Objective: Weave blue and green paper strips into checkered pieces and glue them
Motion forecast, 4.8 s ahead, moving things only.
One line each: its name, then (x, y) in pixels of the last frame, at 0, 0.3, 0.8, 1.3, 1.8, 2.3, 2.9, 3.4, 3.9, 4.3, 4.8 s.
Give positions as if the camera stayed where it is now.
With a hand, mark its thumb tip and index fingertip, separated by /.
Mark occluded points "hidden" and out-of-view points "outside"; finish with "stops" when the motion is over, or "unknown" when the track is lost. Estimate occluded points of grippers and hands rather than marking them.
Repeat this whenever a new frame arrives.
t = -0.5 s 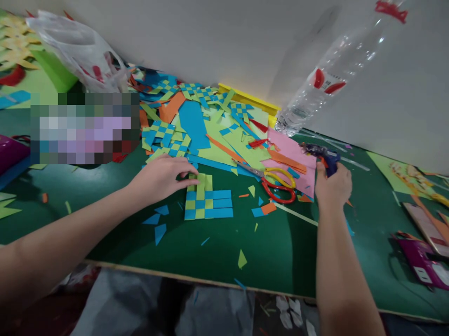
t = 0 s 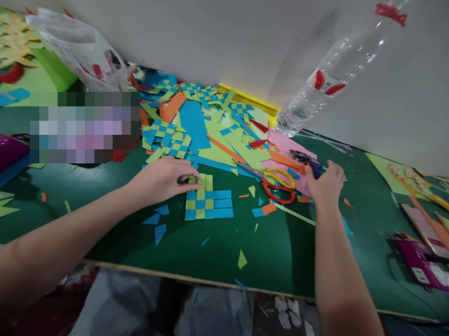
red and yellow handled scissors: (265, 176) (265, 176) (263, 175) (261, 173) (238, 193) (237, 187) (238, 179) (239, 173) (236, 186) (237, 185) (235, 181)
left hand: (201, 188)/(198, 182) (195, 215)/(199, 208) (194, 216)/(193, 206) (195, 214)/(194, 206) (194, 213)/(192, 211) (195, 213)/(192, 211) (201, 211)/(191, 209) (197, 203)/(184, 193) (190, 214)/(189, 201) (191, 214)/(191, 204) (190, 213)/(191, 206)
right hand: (307, 166)/(321, 162) (272, 184)/(272, 174) (270, 185)/(270, 173) (267, 185)/(269, 169) (249, 199)/(248, 184) (246, 195)/(244, 182) (247, 185)/(248, 175) (248, 167)/(251, 173) (244, 176)/(248, 180) (244, 175)/(248, 181) (245, 171)/(248, 178)

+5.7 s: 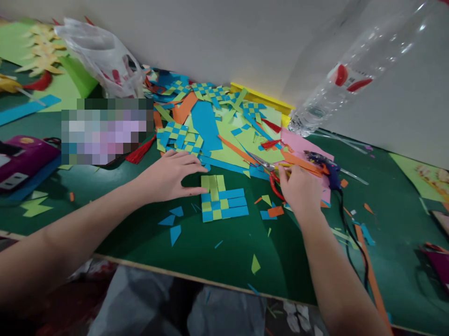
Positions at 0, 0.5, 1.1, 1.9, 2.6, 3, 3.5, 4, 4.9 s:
blue and green woven paper piece: (220, 200) (220, 199) (220, 200) (223, 179) (226, 197) (228, 198) (226, 197) (227, 195) (219, 174)
left hand: (206, 191)/(205, 174) (204, 196)/(200, 180) (206, 204)/(204, 181) (203, 169)/(206, 165) (198, 203)/(206, 211) (211, 195)/(213, 187) (211, 195)/(209, 197) (214, 203)/(216, 192) (207, 178)/(197, 178)
right hand: (281, 167)/(286, 171) (240, 197)/(237, 181) (243, 192)/(241, 178) (250, 186)/(253, 168) (235, 199)/(234, 194) (242, 197)/(238, 200) (242, 200)/(237, 200) (244, 195)/(241, 198) (292, 172)/(298, 152)

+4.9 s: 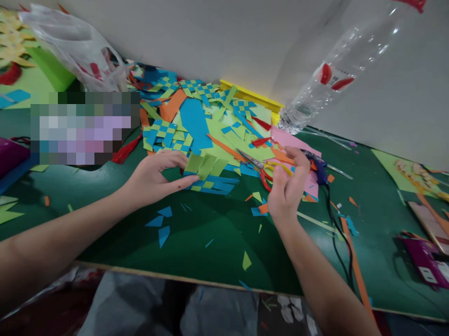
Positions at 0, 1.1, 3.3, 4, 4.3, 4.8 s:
blue and green woven paper piece: (208, 173) (189, 152) (212, 173) (222, 195) (223, 196) (219, 188)
left hand: (195, 177)/(186, 177) (177, 154)/(175, 150) (197, 177)/(196, 172) (214, 205)/(216, 188) (228, 202)/(219, 195) (222, 187)/(221, 181)
right hand: (280, 168)/(285, 148) (232, 186)/(230, 177) (234, 187)/(235, 187) (234, 186)/(235, 183) (233, 188)/(233, 186) (228, 191)/(233, 195)

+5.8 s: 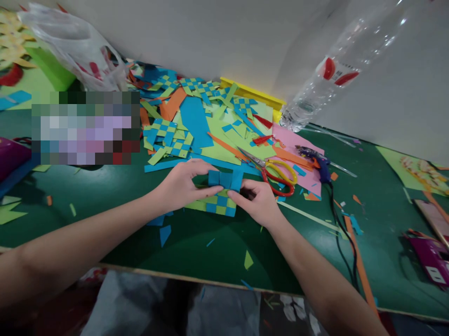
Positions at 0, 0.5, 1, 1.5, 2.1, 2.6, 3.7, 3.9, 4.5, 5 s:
blue and green woven paper piece: (222, 192) (223, 194) (223, 192) (221, 191) (221, 200) (229, 185) (221, 171) (217, 173) (216, 173) (221, 184)
left hand: (223, 189)/(219, 183) (225, 200)/(228, 189) unknown
right hand: (227, 193)/(232, 199) (229, 191)/(239, 200) (231, 189)/(235, 197) (232, 190)/(236, 172) (233, 193)/(232, 184) (247, 179)/(247, 175) (240, 180)/(249, 193) (235, 185)/(240, 193) (247, 183)/(244, 197) (231, 204)/(238, 205)

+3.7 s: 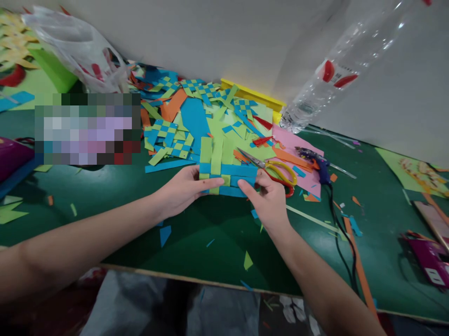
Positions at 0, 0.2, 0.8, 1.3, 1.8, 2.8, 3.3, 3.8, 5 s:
blue and green woven paper piece: (221, 172) (217, 174) (216, 174) (221, 185) (223, 187) (223, 189) (223, 191) (224, 191) (226, 185)
left hand: (226, 179)/(227, 171) (227, 184)/(229, 171) (227, 185)/(228, 170) (229, 197)/(230, 186) (228, 199)/(227, 192) (224, 201)/(225, 198) (225, 203)/(224, 199) (228, 201)/(226, 199) (229, 198)/(225, 196)
right hand: (240, 181)/(249, 194) (235, 186)/(240, 194) (247, 183)/(244, 198) (231, 205)/(238, 206) (231, 206)/(237, 206) (229, 208)/(239, 208) (229, 211)/(242, 210) (229, 207)/(237, 205) (231, 198)/(240, 198)

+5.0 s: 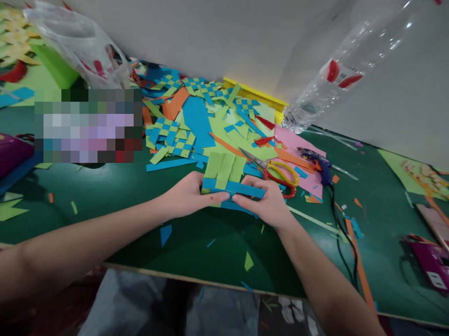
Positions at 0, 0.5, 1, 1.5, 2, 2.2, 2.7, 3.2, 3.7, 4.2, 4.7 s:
blue and green woven paper piece: (227, 185) (226, 184) (227, 186) (227, 183) (229, 184) (228, 184) (228, 184) (228, 182) (229, 184) (239, 175) (235, 176)
left hand: (230, 198)/(226, 196) (230, 195)/(227, 195) (233, 206)/(234, 191) (229, 195)/(227, 185) (229, 196)/(229, 189) (229, 196)/(228, 189) (229, 197)/(229, 188) (229, 196)/(227, 190) (230, 188)/(230, 185) (230, 187)/(223, 190) (233, 191)/(231, 186)
right hand: (233, 198)/(242, 199) (240, 188)/(239, 183) (237, 190)/(244, 195) (233, 196)/(237, 195) (231, 200)/(233, 201) (232, 199)/(233, 198) (233, 198)/(238, 188) (237, 190)/(239, 183) (235, 192)/(239, 192) (252, 185)/(244, 182) (241, 196)/(229, 198)

